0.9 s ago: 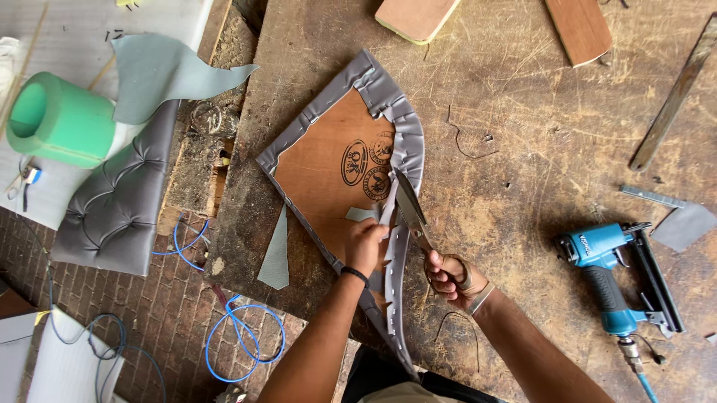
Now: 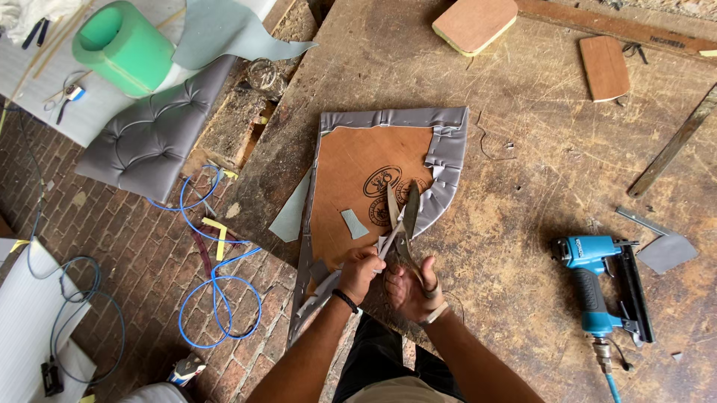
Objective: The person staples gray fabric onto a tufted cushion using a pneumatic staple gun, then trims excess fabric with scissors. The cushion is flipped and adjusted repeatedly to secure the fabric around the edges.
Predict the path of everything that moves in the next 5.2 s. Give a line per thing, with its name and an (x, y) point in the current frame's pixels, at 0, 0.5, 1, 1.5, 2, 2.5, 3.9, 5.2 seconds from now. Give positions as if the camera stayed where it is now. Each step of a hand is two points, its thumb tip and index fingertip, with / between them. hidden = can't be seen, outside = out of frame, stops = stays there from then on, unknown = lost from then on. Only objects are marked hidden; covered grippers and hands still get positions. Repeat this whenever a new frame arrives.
gray tufted cushion with plywood back: (373, 190) (375, 202) (374, 203) (374, 203) (374, 203) (374, 203) (403, 226) (416, 233)
large metal scissors: (403, 241) (400, 264) (410, 268) (412, 267) (414, 268) (415, 267) (537, 286) (545, 281)
thin gray fabric strip: (379, 249) (369, 258) (316, 236) (345, 224) (359, 236) hidden hidden hidden
left hand: (381, 260)/(366, 268) (362, 265)/(350, 275) (342, 240)/(339, 242) (359, 243)/(354, 229) (355, 239)/(354, 233) (330, 194)/(326, 189) (365, 272)/(368, 264) (344, 221)/(342, 203)
right hand: (436, 262)/(408, 278) (428, 283)/(404, 301) (417, 286)/(425, 303) (417, 300)/(429, 309) (421, 305)/(432, 314) (413, 301)/(424, 318) (515, 317)/(524, 307) (437, 300)/(490, 282)

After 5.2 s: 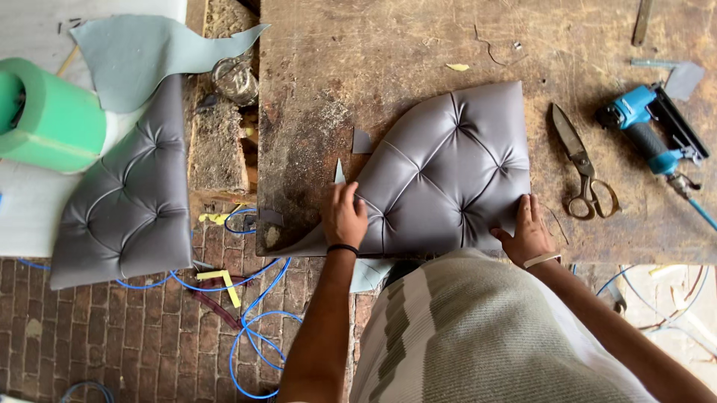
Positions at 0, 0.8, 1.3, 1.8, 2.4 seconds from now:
left hand: (363, 202)/(351, 185) (381, 201)/(363, 177) (407, 184)/(390, 150) (443, 188)/(422, 132) (452, 191)/(432, 126)
right hand: (489, 230)/(529, 190) (493, 226)/(525, 177) (489, 239)/(518, 192) (467, 194)/(482, 142) (461, 186)/(470, 136)

